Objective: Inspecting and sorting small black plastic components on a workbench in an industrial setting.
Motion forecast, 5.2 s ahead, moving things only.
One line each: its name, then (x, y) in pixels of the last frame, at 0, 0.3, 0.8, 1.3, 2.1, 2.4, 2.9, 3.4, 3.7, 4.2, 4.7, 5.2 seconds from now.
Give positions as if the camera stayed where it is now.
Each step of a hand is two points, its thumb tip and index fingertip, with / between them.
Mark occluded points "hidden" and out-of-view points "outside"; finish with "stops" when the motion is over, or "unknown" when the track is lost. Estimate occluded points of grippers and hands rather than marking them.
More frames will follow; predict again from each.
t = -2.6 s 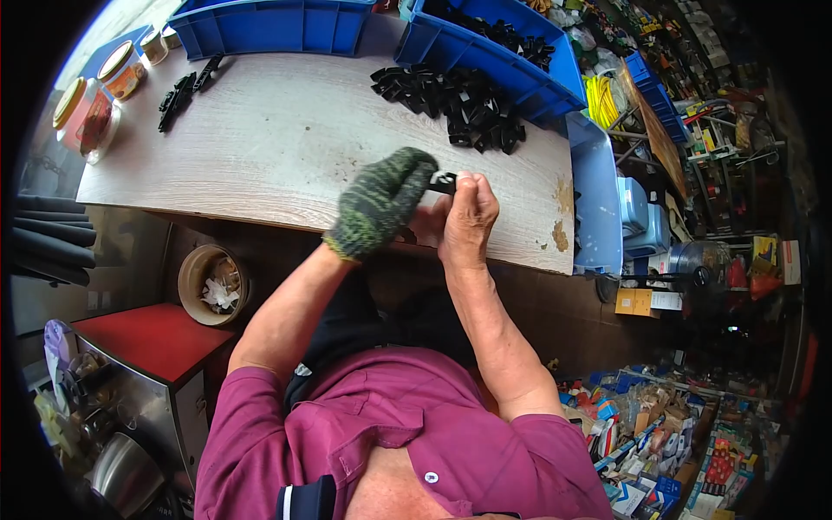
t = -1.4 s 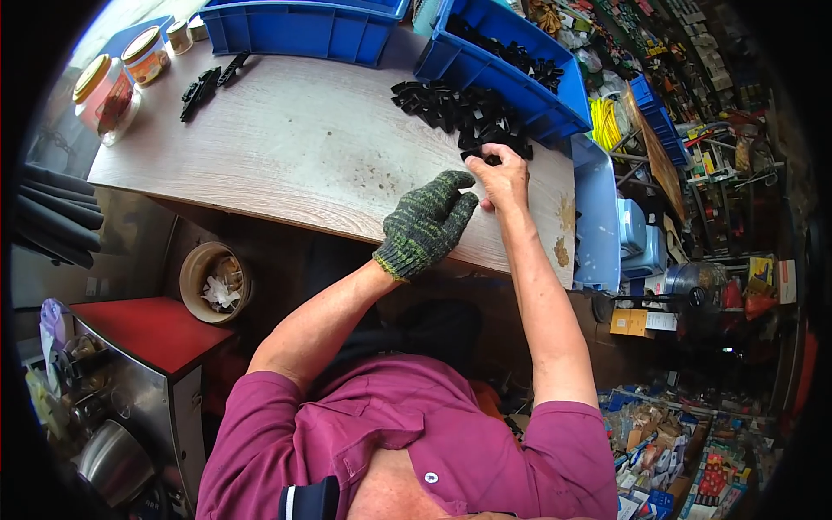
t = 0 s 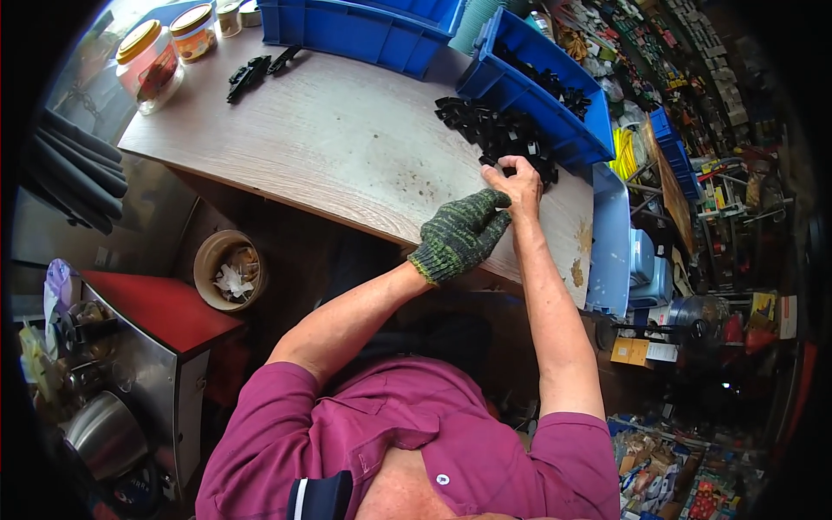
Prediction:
black plastic clip: (507, 170) (501, 178) (485, 191) (480, 195) (483, 195) (491, 195) (495, 201) (495, 208) (484, 202) (486, 209) stops
long black plastic piece: (283, 58) (283, 58) (283, 58) (291, 53) (382, 102) (394, 105) (482, 206) (488, 209) (471, 205) (479, 210) (473, 211) (479, 207)
left hand: (500, 219)/(503, 201) (497, 199)/(491, 176) (482, 202)/(477, 192) (290, 65)/(285, 53) (367, 105)/(365, 91) (386, 111)/(381, 101) (473, 206)/(473, 195) (485, 197)/(485, 183) (457, 212)/(472, 181) (477, 202)/(476, 195) (468, 198)/(465, 192) (475, 215)/(480, 191)
right hand: (486, 167)/(502, 163) (500, 167)/(505, 174) (492, 174)/(483, 188) (493, 178)/(484, 202) (498, 183)/(485, 199) (506, 185)/(487, 199) (511, 192)/(491, 197) (509, 197)/(498, 215) (499, 194)/(487, 209) (498, 196)/(487, 214) (501, 194)/(485, 211) (502, 196)/(494, 213)

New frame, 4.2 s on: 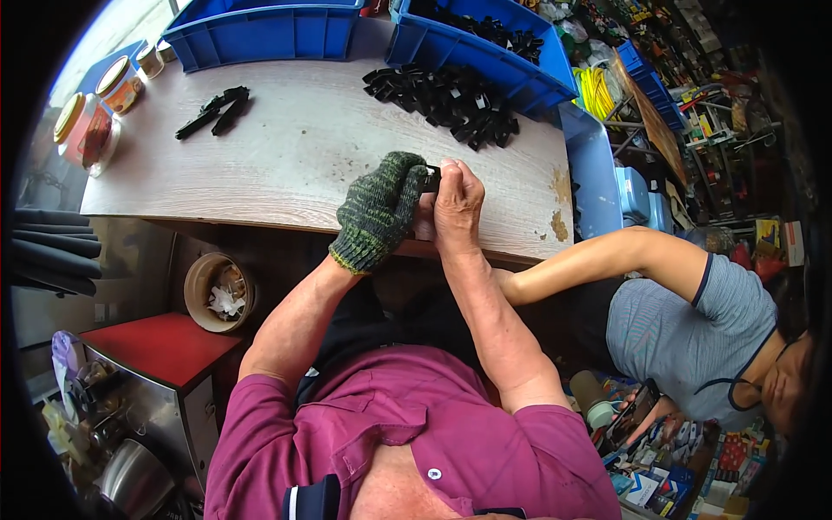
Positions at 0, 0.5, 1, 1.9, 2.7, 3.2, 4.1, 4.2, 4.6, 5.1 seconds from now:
long black plastic piece: (424, 182) (418, 184) (425, 179) (436, 170) hidden hidden hidden hidden hidden hidden
long black plastic piece: (230, 116) (230, 116) (230, 116) (230, 116) (230, 116) (230, 116) (230, 116) (230, 116) (261, 124) (309, 139)
left hand: (419, 174)/(417, 166) (407, 173)/(404, 167) (425, 187)/(425, 160) (425, 173)/(432, 162) (440, 181)/(440, 170) (446, 186)/(446, 172) (450, 180)/(444, 170) (442, 180)/(437, 165) (243, 105)/(237, 101) (311, 114)/(306, 97)
right hand: (444, 161)/(437, 183) (446, 158)/(433, 181) (447, 160)/(443, 181) (455, 157)/(436, 175) (583, 166)/(562, 172) (471, 129)/(483, 146) (459, 151)/(451, 169) (458, 153)/(450, 171) (462, 154)/(457, 178) (478, 157)/(461, 180)

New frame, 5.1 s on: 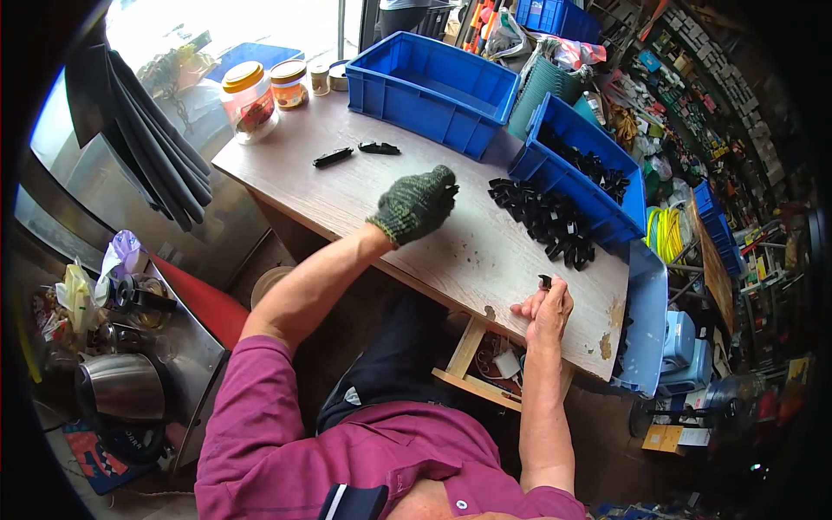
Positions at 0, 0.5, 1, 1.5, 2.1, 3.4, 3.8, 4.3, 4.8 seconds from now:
black plastic clip: (545, 281) (551, 284) (547, 288) (548, 295) (637, 302) hidden hidden hidden hidden
long black plastic piece: (444, 215) (483, 248) (534, 290) (540, 296) hidden hidden hidden hidden hidden
long black plastic piece: (333, 157) (333, 157) (333, 157) (333, 157) (333, 157) (333, 157) (333, 157) (443, 202) (525, 295)
left hand: (448, 196)/(449, 181) (477, 247)/(471, 241) (523, 285)/(522, 278) (533, 291)/(532, 273) (362, 170)/(354, 160) (531, 271)/(530, 266) (528, 284)/(531, 275) (449, 211)/(437, 195) (508, 293)/(514, 283)
right hand: (560, 273)/(541, 289) (563, 278)/(543, 288) (562, 282)/(542, 290) (559, 288)/(548, 300) (626, 289)/(618, 300) (550, 287)/(547, 290) (543, 279)/(528, 291) (545, 276)/(532, 295) (552, 285)/(540, 298)

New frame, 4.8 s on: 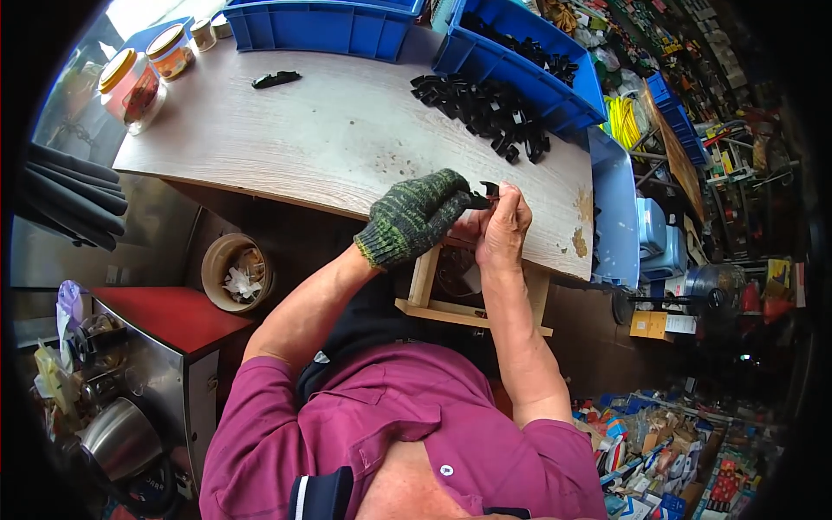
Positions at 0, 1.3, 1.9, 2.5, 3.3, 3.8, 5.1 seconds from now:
black plastic clip: hidden hidden (519, 153) (481, 179) (480, 182) (485, 179) (485, 186)
long black plastic piece: (276, 79) (340, 99) (364, 116) (387, 133) (416, 155) (414, 131) (471, 189)
left hand: (455, 200)/(460, 188) (333, 111)/(339, 100) (408, 139)/(401, 123) (471, 175)/(471, 153) (426, 151)/(413, 132) (410, 137)/(406, 126) (454, 188)/(459, 170)
right hand: (506, 182)/(495, 199) (568, 164)/(561, 177) (524, 152)/(524, 161) (485, 166)/(482, 184) (489, 169)/(482, 186) (497, 168)/(490, 192) (498, 174)/(489, 192)

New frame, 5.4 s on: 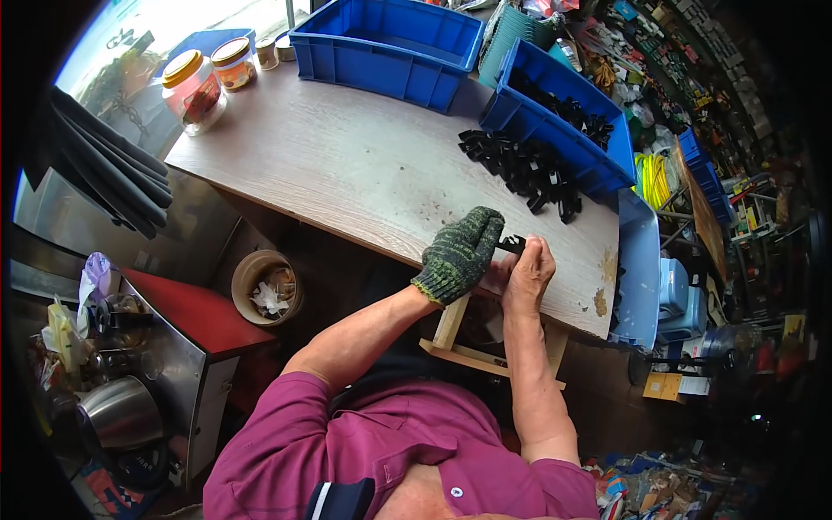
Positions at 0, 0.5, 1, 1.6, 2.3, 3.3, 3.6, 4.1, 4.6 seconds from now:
wooden drawer: (490, 341) (490, 341) (490, 341) (490, 341) (514, 342) hidden hidden hidden hidden
left hand: (490, 243)/(497, 221) (513, 259)/(513, 231) (510, 243)/(518, 236) (501, 324)/(520, 282) (457, 347)/(498, 316) (542, 353)/(571, 320) (526, 449)/(562, 416) (532, 337)/(558, 276) (428, 215)/(438, 194)
right hand: (532, 235)/(521, 251) (537, 241)/(528, 256) (533, 230)/(520, 248) (640, 286)/(625, 285) (614, 294)/(606, 295) (608, 299)/(601, 304) (610, 300)/(602, 303) (610, 301)/(602, 307) (607, 297)/(603, 294)

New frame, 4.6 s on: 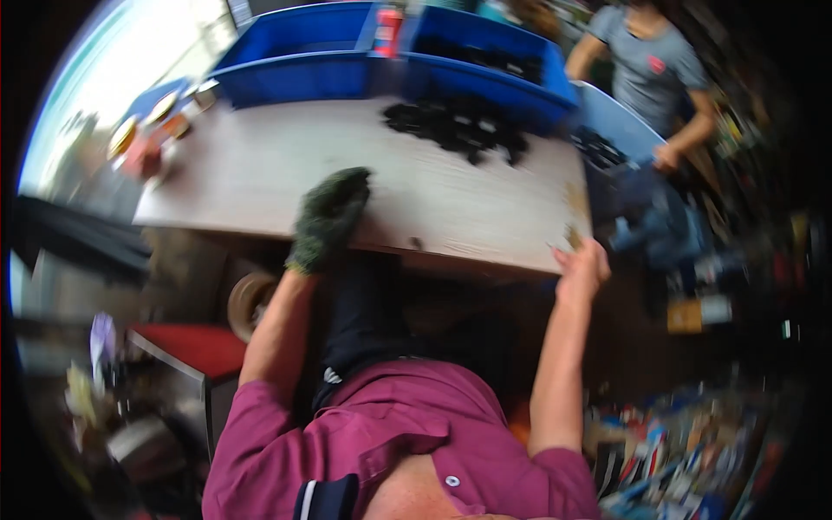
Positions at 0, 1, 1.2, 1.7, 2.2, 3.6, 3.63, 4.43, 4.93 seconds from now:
left hand: (362, 197)/(367, 175) (384, 194)/(380, 177) (385, 195)/(380, 178) (384, 198)/(380, 179) (385, 201)/(381, 184) (385, 214)/(381, 194) (385, 214)/(382, 194) (384, 218)/(382, 199) (384, 219)/(382, 202)
right hand: (584, 236)/(580, 234) (595, 231)/(587, 250) (595, 231)/(587, 250) (596, 230)/(589, 249) (596, 231)/(589, 251) (600, 227)/(591, 233) stops

